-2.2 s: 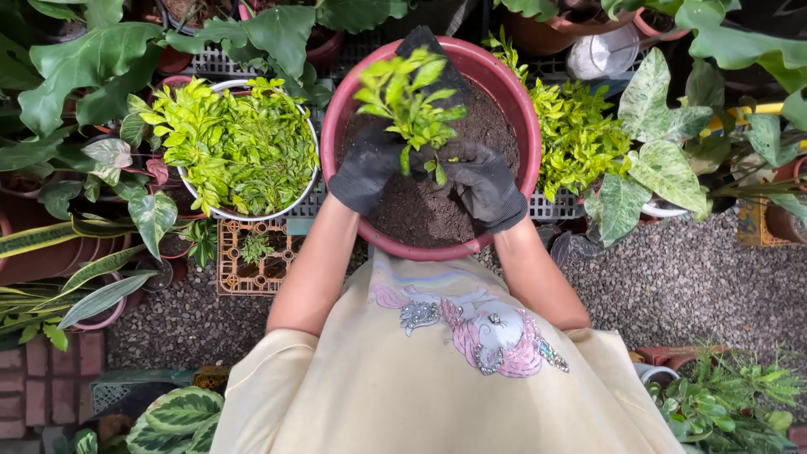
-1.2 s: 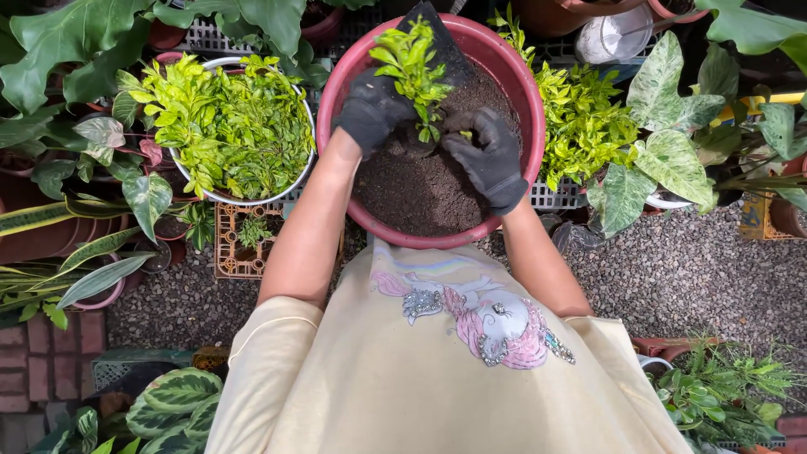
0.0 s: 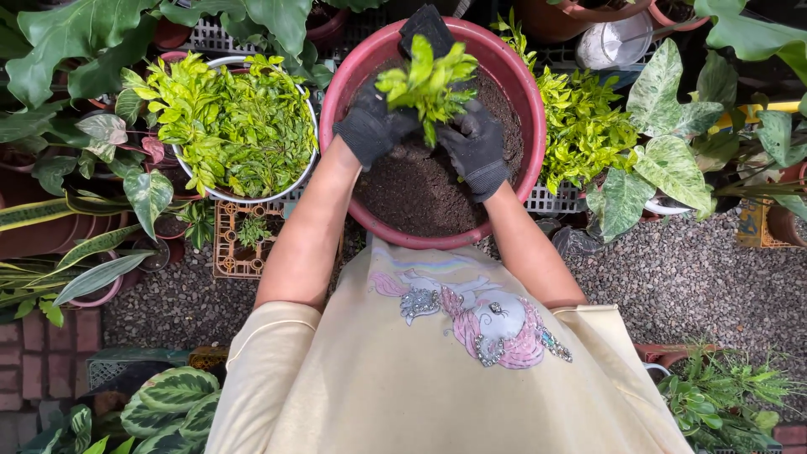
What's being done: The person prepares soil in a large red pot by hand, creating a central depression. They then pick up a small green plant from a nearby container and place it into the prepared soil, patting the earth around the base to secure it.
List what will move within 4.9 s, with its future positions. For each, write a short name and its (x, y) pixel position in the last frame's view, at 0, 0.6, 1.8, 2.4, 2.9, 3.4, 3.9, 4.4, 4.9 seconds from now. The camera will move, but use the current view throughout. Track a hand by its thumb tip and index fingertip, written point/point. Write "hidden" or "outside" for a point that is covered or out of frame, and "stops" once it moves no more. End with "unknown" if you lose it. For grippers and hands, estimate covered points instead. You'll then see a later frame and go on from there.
small green plant in black nursery bag: (426, 91) (425, 94) (436, 106) (439, 116) (435, 116) (443, 120) (446, 115) (446, 116) (448, 142)
left hand: (425, 118)/(424, 87) (419, 112)/(422, 94) (424, 110)/(427, 89) (430, 116)/(425, 97) (423, 132)/(426, 106) (431, 136)/(437, 112) (430, 146)/(433, 106) (423, 156)/(424, 120) (419, 159)/(427, 133)
right hand: (440, 129)/(443, 113) (472, 131)/(465, 118) (462, 173)/(463, 154) (448, 161)/(466, 157) (448, 145)/(457, 141) (454, 141)/(461, 137) (456, 146)/(467, 138) (453, 142)/(451, 117) (446, 159)/(449, 116)

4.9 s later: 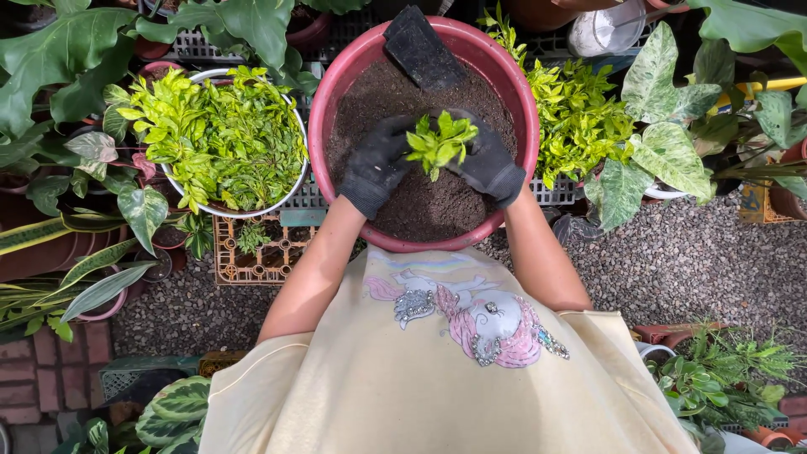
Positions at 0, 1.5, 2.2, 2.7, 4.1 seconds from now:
small green plant in black nursery bag: (438, 143) (435, 120) (435, 150) (433, 153) (435, 135)
left hand: (410, 161)/(416, 134) (414, 154)/(413, 122) (418, 154)/(420, 136) (417, 153)/(420, 137) (415, 140)/(421, 130)
right hand: (436, 160)/(435, 117) (439, 152)/(442, 111) (424, 151)/(435, 119) (438, 129)/(433, 115) (443, 140)/(432, 132)

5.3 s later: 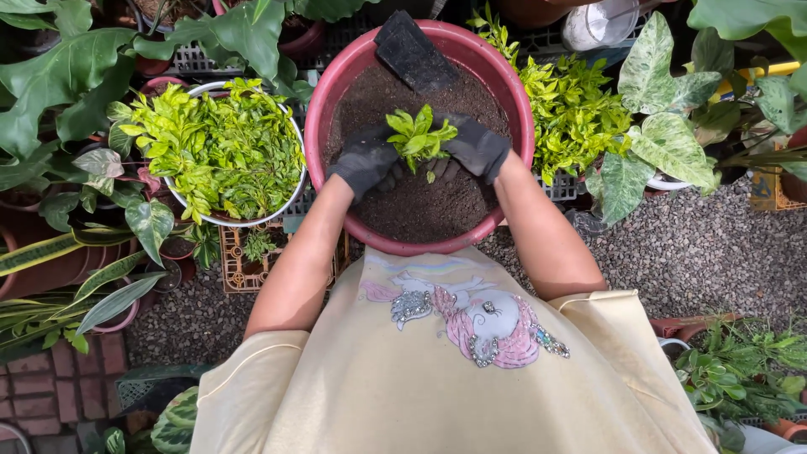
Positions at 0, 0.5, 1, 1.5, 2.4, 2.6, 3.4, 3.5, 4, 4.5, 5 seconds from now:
small green plant in black nursery bag: (420, 137) (418, 143) (413, 149) (413, 125) (426, 159) (421, 146) (420, 125) (419, 129) (415, 167) (418, 176) (423, 170)
left hand: (400, 147)/(410, 135) (406, 151)/(409, 138) (406, 156)/(401, 138) (390, 132)/(389, 115) (402, 147)/(399, 121) (398, 152)/(399, 127) (411, 159)/(404, 122) (428, 169)/(408, 111) (429, 164)/(393, 114) (429, 165)/(399, 114) (431, 165)/(401, 114)
right hand: (429, 141)/(417, 132) (422, 157)/(410, 129) (413, 155)/(410, 133) (429, 138)/(423, 138) (422, 145)/(412, 124) (423, 151)/(413, 129) (455, 120)/(445, 105) (460, 126)/(444, 98) (442, 160)/(436, 140) (432, 142)/(416, 120) (424, 138)/(420, 117)

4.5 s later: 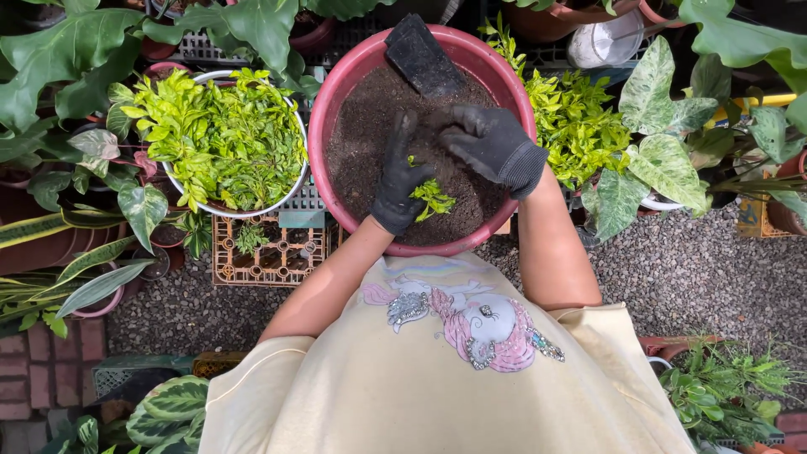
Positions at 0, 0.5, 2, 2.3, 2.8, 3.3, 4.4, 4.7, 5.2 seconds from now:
small green plant in black nursery bag: (426, 179) (432, 173) (435, 127) (416, 119) (416, 108) (413, 108) (421, 129) stops
left hand: (437, 168)/(411, 117) (440, 169)/(414, 117) (439, 131)/(427, 100) (428, 162)/(420, 119) (422, 126)/(413, 113) (420, 126)/(411, 114) (423, 152)/(421, 143) (428, 153)/(426, 135) (431, 152)/(424, 134)
right hand: (444, 146)/(430, 124) (434, 142)/(431, 121) (453, 167)/(450, 153) (460, 142)/(462, 118) (444, 142)/(437, 118) (444, 150)/(435, 132) (420, 174)/(416, 144) stops

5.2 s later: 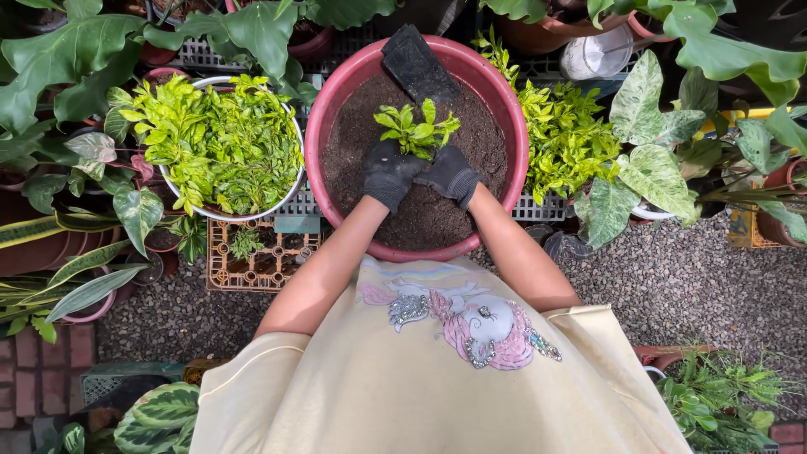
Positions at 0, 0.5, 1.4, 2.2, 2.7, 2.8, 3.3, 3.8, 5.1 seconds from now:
small green plant in black nursery bag: (417, 134) (424, 125) (418, 153) (420, 141) (427, 159) (427, 160) (425, 151) (431, 141) (423, 128)
left hand: (426, 157)/(419, 140) (421, 169)/(397, 123) (398, 166)/(397, 140) (400, 144)/(401, 134) (410, 158)/(404, 131) (409, 157)/(404, 132) (410, 157)/(408, 136) (415, 147)/(412, 130) (400, 143)/(409, 133)
right hand: (410, 179)/(409, 151) (416, 172)/(418, 139) (430, 155)/(422, 122) (431, 145)/(424, 128) (424, 151)/(416, 126) (424, 148)/(415, 127) (424, 151)/(416, 129) (434, 139)/(421, 122) (446, 135)/(432, 126)

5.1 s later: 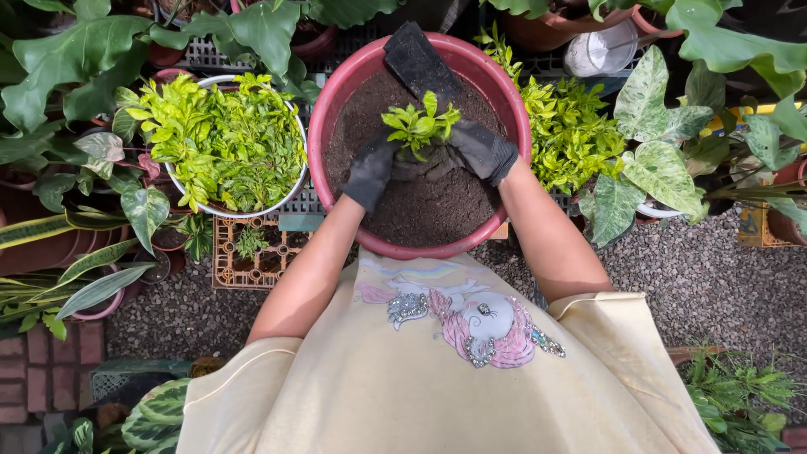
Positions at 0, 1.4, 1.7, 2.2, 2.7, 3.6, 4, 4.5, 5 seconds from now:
small green plant in black nursery bag: (420, 131) (422, 148) (422, 138) (424, 140) (422, 140) (415, 137) (427, 159) (427, 152) (436, 123)
left hand: (398, 146)/(407, 136) (401, 158)/(395, 139) (404, 155)/(398, 137) (411, 157)/(405, 178) (407, 159)/(409, 174) (397, 159)/(398, 146) (408, 149)/(410, 128) (410, 152)/(412, 128) (407, 134)/(412, 119)
right hand: (442, 138)/(428, 129) (433, 155)/(432, 134) (430, 149)/(429, 143) (429, 162)/(422, 129) (422, 163)/(419, 134) (432, 141)/(426, 133) (431, 153)/(421, 134) (427, 156)/(426, 129) (417, 178)/(426, 124)

